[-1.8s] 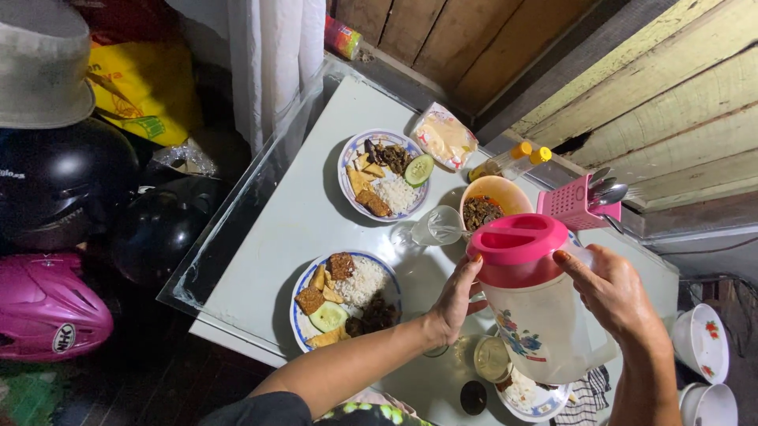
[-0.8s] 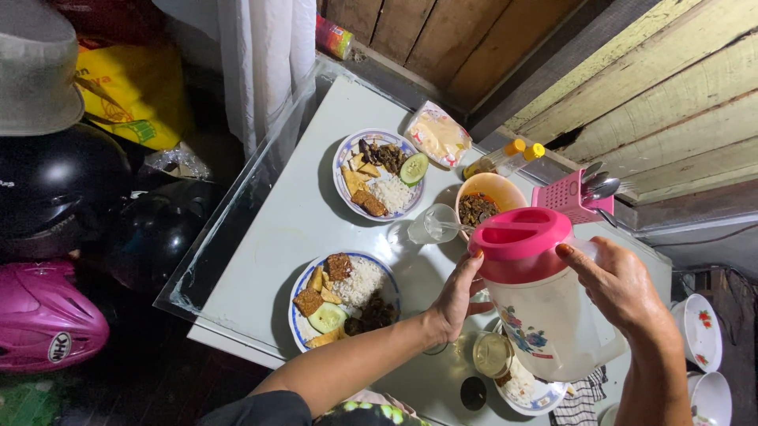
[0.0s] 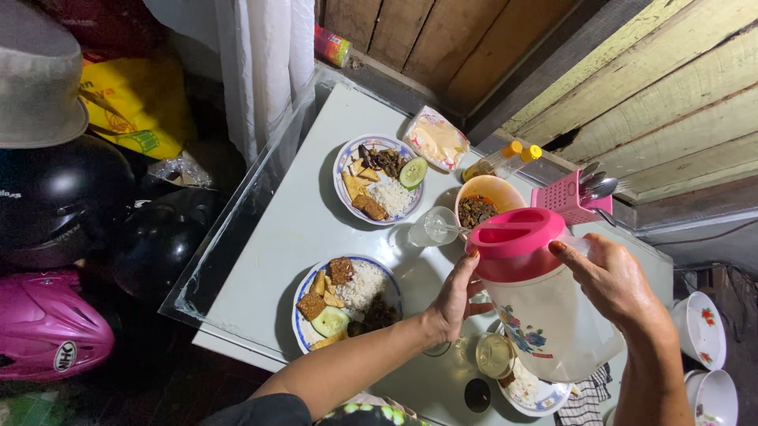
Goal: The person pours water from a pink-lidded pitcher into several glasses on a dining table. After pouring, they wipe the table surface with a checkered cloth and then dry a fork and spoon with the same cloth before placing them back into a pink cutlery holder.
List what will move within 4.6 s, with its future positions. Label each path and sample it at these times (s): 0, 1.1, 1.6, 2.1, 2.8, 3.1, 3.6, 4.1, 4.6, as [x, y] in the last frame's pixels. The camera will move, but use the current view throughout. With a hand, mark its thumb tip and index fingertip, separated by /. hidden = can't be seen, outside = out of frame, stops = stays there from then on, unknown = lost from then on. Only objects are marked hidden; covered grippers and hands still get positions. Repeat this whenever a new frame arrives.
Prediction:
pink-lidded plastic pitcher: [541, 292] [536, 294] [585, 288] outside [698, 307] [682, 292] [668, 286] [663, 290] [663, 290]
left hand: [474, 257]/[489, 249] [475, 258]/[486, 250] [553, 270]/[549, 224] outside/[740, 261] [747, 306]/[704, 267] [709, 292]/[674, 257] [684, 304]/[664, 271] [629, 354]/[621, 325] [595, 415]/[590, 382]
right hand: [552, 244]/[582, 271] [551, 245]/[574, 272] [639, 276]/[653, 298] outside [715, 335]/[704, 345] [703, 323]/[691, 331] [697, 324]/[688, 318] [663, 382]/[674, 375] [587, 414]/[598, 405]

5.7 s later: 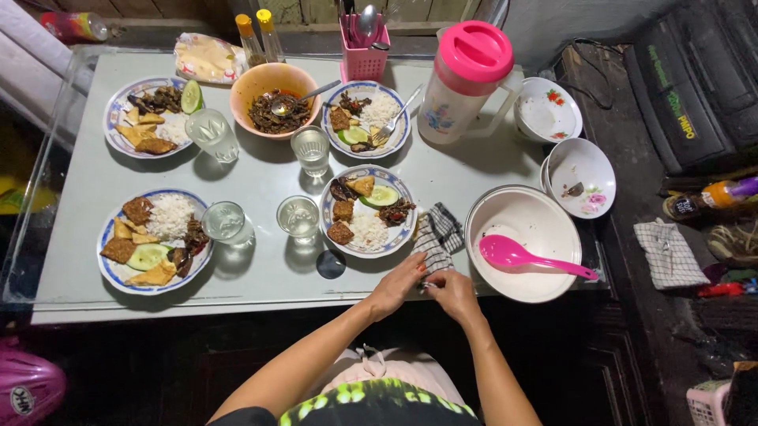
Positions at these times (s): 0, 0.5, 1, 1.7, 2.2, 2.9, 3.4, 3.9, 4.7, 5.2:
black-and-white checkered cloth: [437, 240] [440, 236] [439, 239] [447, 226] [443, 249] stops
metal spoon: hidden hidden hidden hidden hidden hidden [369, 23] [372, 27] [370, 40] [384, 53]
left hand: [424, 266]/[427, 251] [429, 276]/[438, 260] [423, 269]/[423, 274] [363, 238]/[370, 225] [361, 205]/[368, 176] [356, 93]/[353, 75] [354, 68]/[353, 52] [346, 61]/[343, 41] [330, 82]/[324, 54] [370, 91]/[374, 70]
right hand: [426, 290]/[424, 280] [443, 282]/[444, 275] [448, 281]/[443, 276] [424, 244]/[421, 236] [426, 215]/[422, 199] [408, 109]/[405, 90] [396, 68]/[396, 44] [377, 37]/[390, 14] [385, 48]/[373, 42] [409, 53]/[410, 31]

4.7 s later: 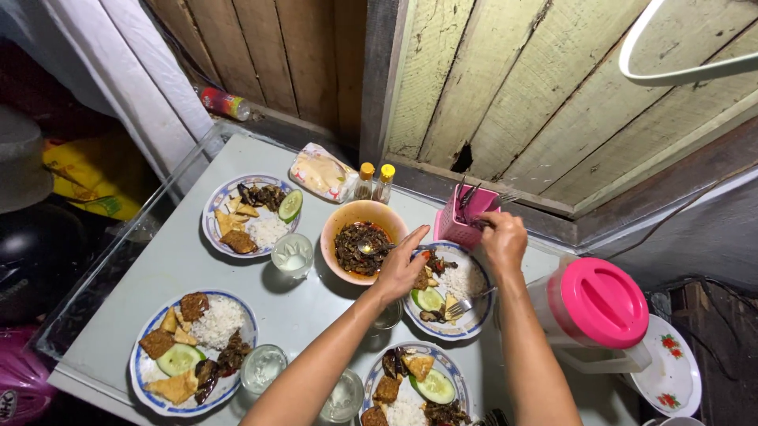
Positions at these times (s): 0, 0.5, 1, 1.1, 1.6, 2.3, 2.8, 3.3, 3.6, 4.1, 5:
black-and-white checkered cloth: outside outside outside outside outside [529, 401] [532, 371] [534, 370] [530, 374] [484, 359] [488, 366]
metal spoon: [480, 220] [497, 273] [465, 340] [464, 345] [456, 359] [466, 387] [466, 382] [465, 359] [463, 352] hidden hidden
left hand: [425, 257]/[429, 227] [465, 292]/[478, 274] [434, 361]/[450, 358] [432, 367]/[448, 364] [420, 381]/[437, 378] [428, 400]/[442, 402] [427, 391]/[441, 396] [432, 376]/[445, 377] [430, 372]/[444, 371] [461, 403]/[477, 409] [453, 410]/[469, 405]
right hand: [490, 227]/[480, 218] [521, 271]/[531, 254] [498, 412]/[495, 390] outside/[487, 408] [521, 424]/[519, 413] outside [509, 409]/[523, 379] [525, 384]/[517, 371] [528, 389]/[531, 370] [487, 365]/[517, 361] [491, 371]/[508, 369]

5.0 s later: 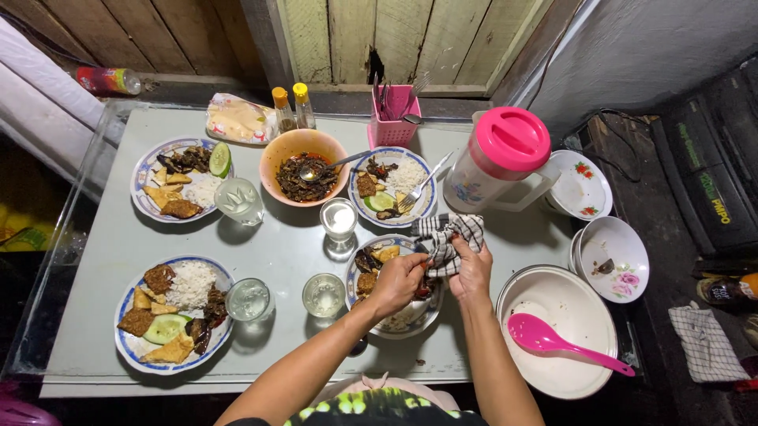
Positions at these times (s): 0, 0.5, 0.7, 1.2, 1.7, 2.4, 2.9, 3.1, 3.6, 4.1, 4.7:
black-and-white checkered cloth: [450, 240] [415, 240] [408, 241] [375, 263] [388, 271] [486, 247] [483, 232] [479, 230] [482, 235] [484, 244] [491, 242]
metal spoon: hidden hidden hidden hidden [337, 229] [426, 237] [432, 218] [431, 217] [427, 214] [429, 207] [425, 203]
left hand: [423, 269]/[436, 262] [395, 264]/[405, 269] [387, 268]/[392, 267] [359, 236]/[360, 235] [321, 222]/[323, 221] [397, 239]/[400, 221] [414, 228]/[405, 203] [421, 230]/[410, 203] [410, 228]/[404, 202] [403, 227]/[395, 201] [400, 216]/[392, 195]
right hand: [448, 235]/[462, 228] [416, 238]/[422, 227] [409, 235]/[423, 219] [369, 267]/[367, 237] [394, 278]/[396, 256] [484, 245]/[498, 241] [483, 231]/[489, 227] [482, 228]/[483, 224] [487, 233]/[495, 227] [477, 252]/[508, 232] [453, 227]/[449, 219]

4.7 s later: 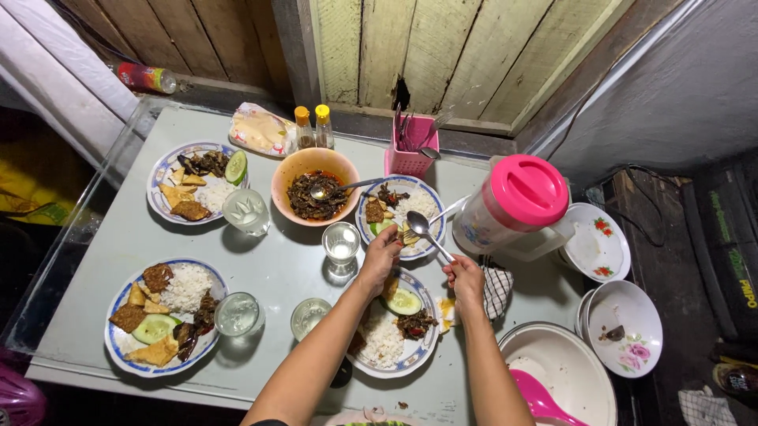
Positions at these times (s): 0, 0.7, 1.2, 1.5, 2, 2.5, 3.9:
metal spoon: [429, 235] [395, 237] [389, 238] [400, 244] [397, 231] [403, 230] [419, 236]
metal fork: [441, 214] [441, 214] [434, 213] [428, 215] [427, 239] [417, 229] [418, 234]
left hand: [399, 247]/[395, 224] [401, 241]/[401, 231] [398, 246]/[399, 237] [407, 246]/[411, 240] [401, 234]/[401, 230] [409, 233]/[403, 233] [413, 257]/[415, 245]
right hand: [454, 265]/[451, 255] [443, 234]/[448, 221] [441, 203]/[446, 196] [442, 219]/[448, 197] [436, 264]/[433, 236] [476, 262]/[462, 279] [419, 264]/[420, 253]

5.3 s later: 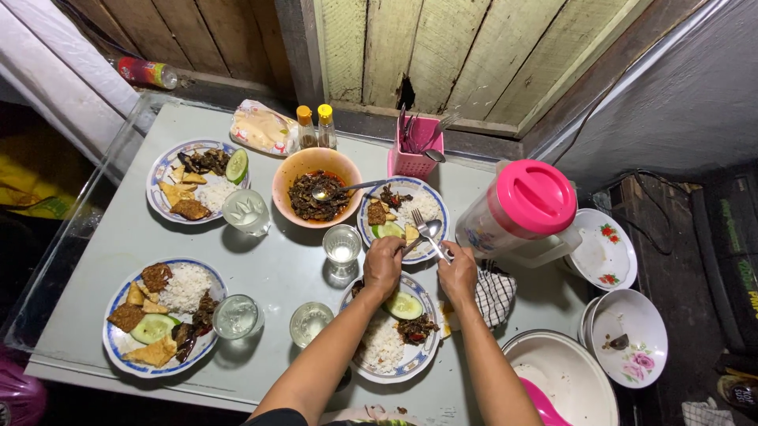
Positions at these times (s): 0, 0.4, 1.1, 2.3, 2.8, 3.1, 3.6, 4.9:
metal spoon: hidden hidden hidden hidden hidden [453, 136] [416, 136] [441, 176]
metal fork: hidden hidden [440, 129] [439, 123] [456, 106] [454, 104] [436, 123] [456, 170]
left hand: [401, 252]/[407, 245] [395, 250]/[402, 243] [398, 221]/[406, 211] [401, 176]/[408, 154] [405, 171]/[408, 136] [419, 158]/[424, 136] [397, 170]/[411, 164] [429, 207]/[436, 207]
right hand: [441, 262]/[441, 244] [446, 265]/[451, 248] [446, 242]/[446, 224] [439, 160]/[435, 147] [498, 130]/[490, 107] [482, 123]/[477, 107] [451, 127]/[449, 118] [442, 169]/[452, 162]

